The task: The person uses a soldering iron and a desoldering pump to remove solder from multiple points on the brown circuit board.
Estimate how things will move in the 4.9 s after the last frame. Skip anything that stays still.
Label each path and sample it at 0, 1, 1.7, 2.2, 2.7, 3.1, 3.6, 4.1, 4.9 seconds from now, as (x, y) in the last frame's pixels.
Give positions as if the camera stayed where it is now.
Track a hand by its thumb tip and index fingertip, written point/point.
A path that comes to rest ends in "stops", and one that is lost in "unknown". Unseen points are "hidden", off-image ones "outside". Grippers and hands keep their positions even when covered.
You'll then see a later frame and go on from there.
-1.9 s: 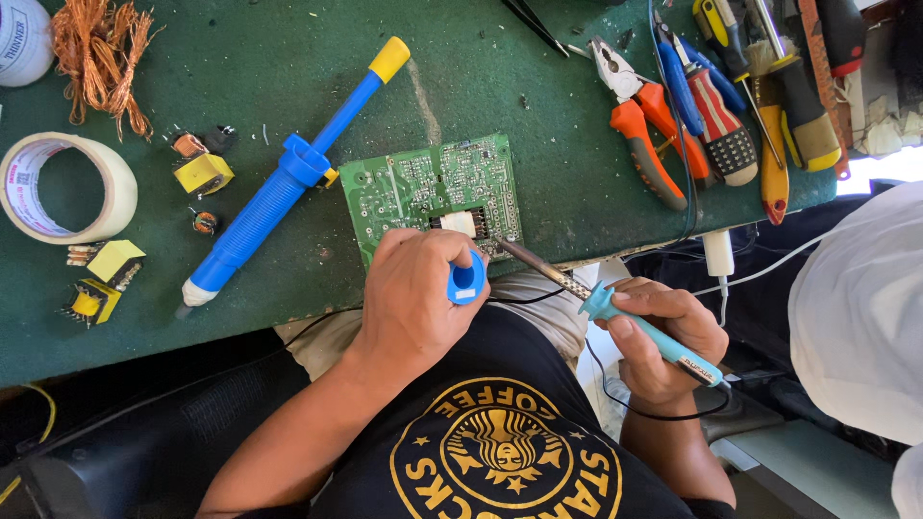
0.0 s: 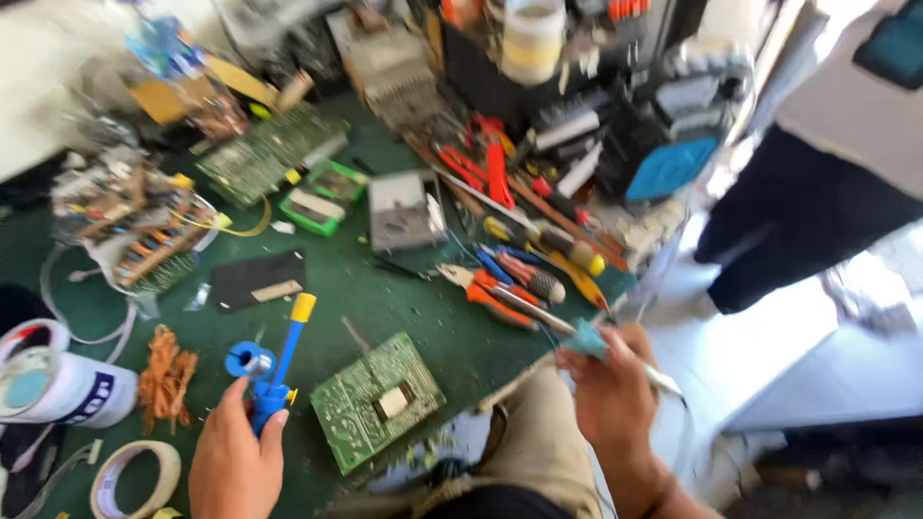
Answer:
light blue soldering iron: (588, 340) hidden outside (547, 391) (549, 388) (515, 393) stops
blue and yellow desoldering pump: (271, 396) hidden hidden outside (236, 480) (221, 432) (292, 389) (301, 392) (324, 382)

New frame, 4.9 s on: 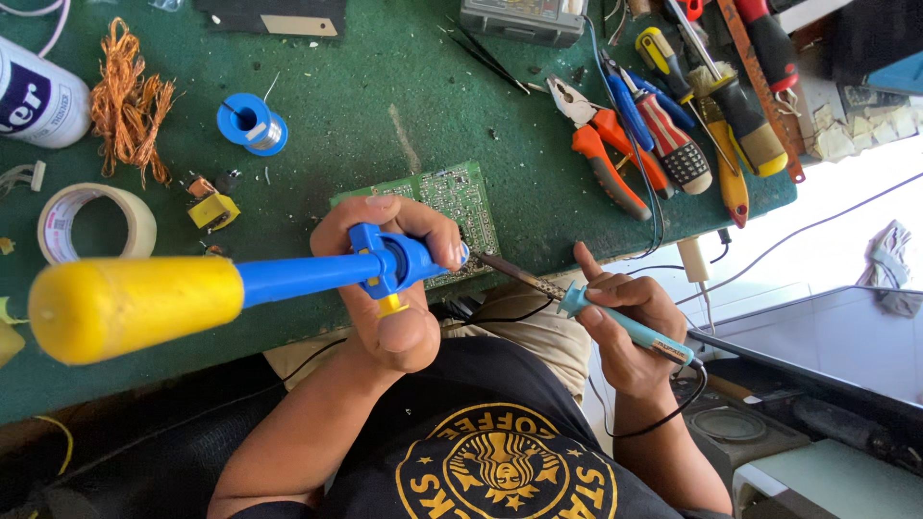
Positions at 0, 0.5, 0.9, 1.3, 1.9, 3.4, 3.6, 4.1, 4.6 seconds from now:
light blue soldering iron: (580, 301) (581, 300) (623, 305) (696, 321) (658, 279) (570, 290) stops
blue and yellow desoldering pump: (368, 265) (389, 267) (398, 273) (464, 364) (457, 347) (325, 272) (324, 268) (333, 254) (359, 235)
left hand: (399, 338)/(386, 215) (420, 335)/(406, 222) (430, 329)/(418, 221) (499, 420)/(471, 345) (496, 405)/(461, 323) (360, 327)/(363, 228) (351, 330)/(359, 226) (364, 319)/(362, 208) (394, 297)/(384, 187)
right hand: (589, 309)/(597, 305) (589, 310)/(595, 305) (635, 323)/(635, 309) (757, 359)/(734, 338) (681, 292)/(691, 292) (579, 303)/(588, 293) (577, 304)/(586, 295) stops

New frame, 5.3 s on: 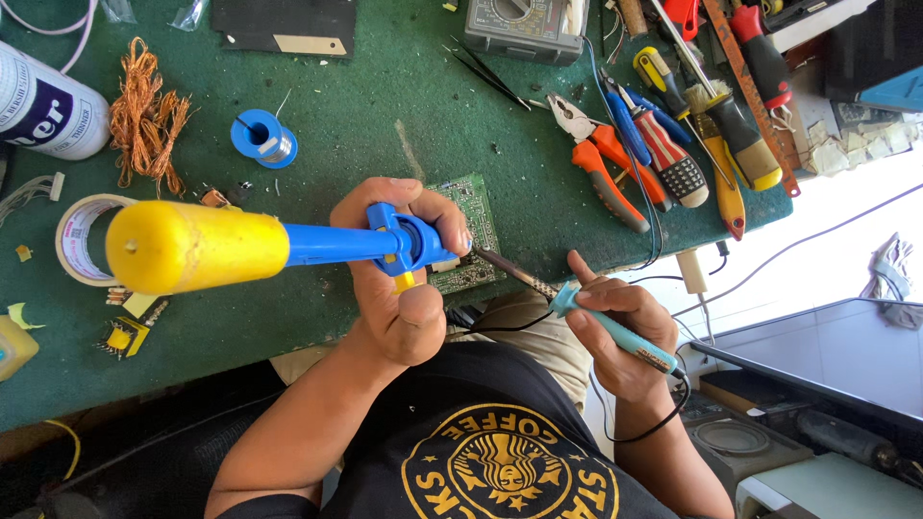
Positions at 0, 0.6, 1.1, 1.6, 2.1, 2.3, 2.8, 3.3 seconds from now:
light blue soldering iron: (573, 300) (573, 301) (648, 316) (657, 337) (680, 296) (597, 301) (586, 310) (532, 291)
blue and yellow desoldering pump: (382, 242) (392, 243) (397, 260) (492, 366) (473, 345) (270, 282) (246, 219) (266, 210)
left hand: (422, 298)/(407, 198) (432, 296)/(416, 199) (446, 288)/(438, 207) (528, 443)/(487, 353) (507, 427)/(494, 324) (189, 319)/(329, 249) (164, 223)/(255, 180) (187, 201)/(271, 168)
right hand: (575, 316)/(585, 308) (575, 317)/(584, 310) (659, 336)/(663, 323) (714, 386)/(691, 354) (702, 305)/(714, 304) (612, 308)/(617, 311) (600, 318)/(607, 315) (480, 347)/(510, 340)

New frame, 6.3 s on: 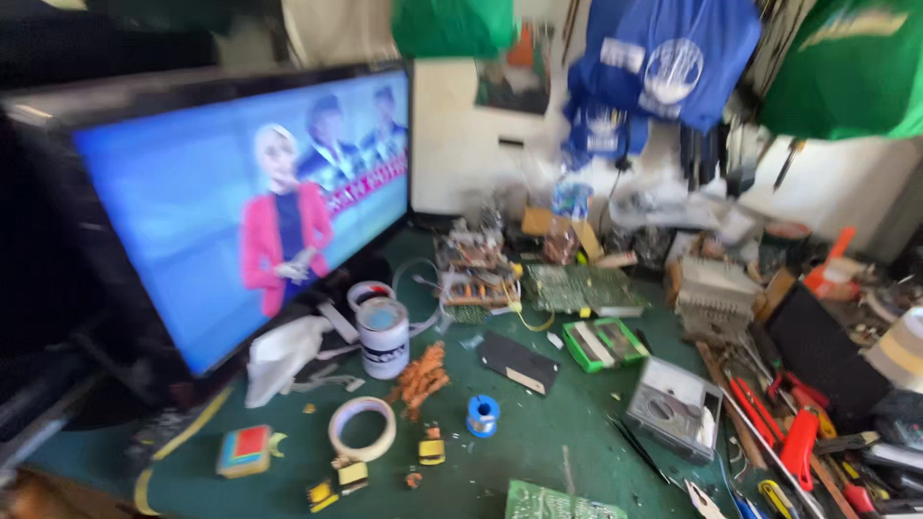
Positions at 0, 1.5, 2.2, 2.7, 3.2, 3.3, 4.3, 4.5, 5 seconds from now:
blue and yellow desoldering pump: hidden hidden hidden outside outside outside (488, 465) stops
blue solder wire spool: (482, 417) (482, 417) (482, 417) (482, 417) (482, 417) (482, 417) (500, 403) (521, 484) outside

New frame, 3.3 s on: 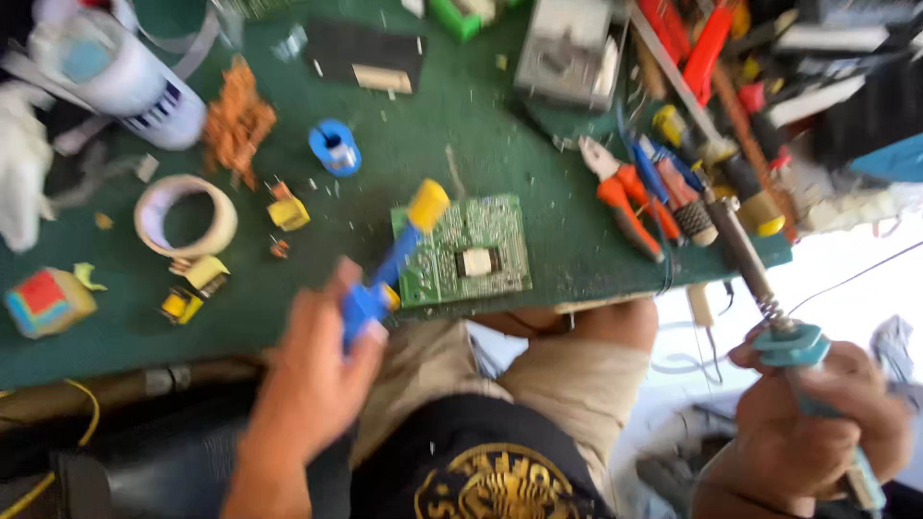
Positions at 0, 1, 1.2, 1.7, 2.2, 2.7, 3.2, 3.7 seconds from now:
light blue soldering iron: (789, 346) (678, 324) (666, 327) (591, 326) (615, 314) (599, 313) stops
blue and yellow desoldering pump: (366, 306) (327, 189) stops
blue solder wire spool: (335, 147) (307, 98) (345, 222) (488, 371) (461, 326) (457, 299) stops
left hand: (376, 327)/(354, 265) (302, 102)/(308, 70) (372, 214)/(366, 192) (528, 367)/(524, 356) (506, 321)/(491, 301) (478, 272)/(469, 266) stops
right hand: (835, 420)/(821, 369) (706, 337)/(702, 330) (689, 362)/(689, 350) (542, 374)/(590, 356) (605, 367)/(618, 341) (613, 324)/(624, 322) (608, 317)/(617, 317) (604, 318)/(612, 315)

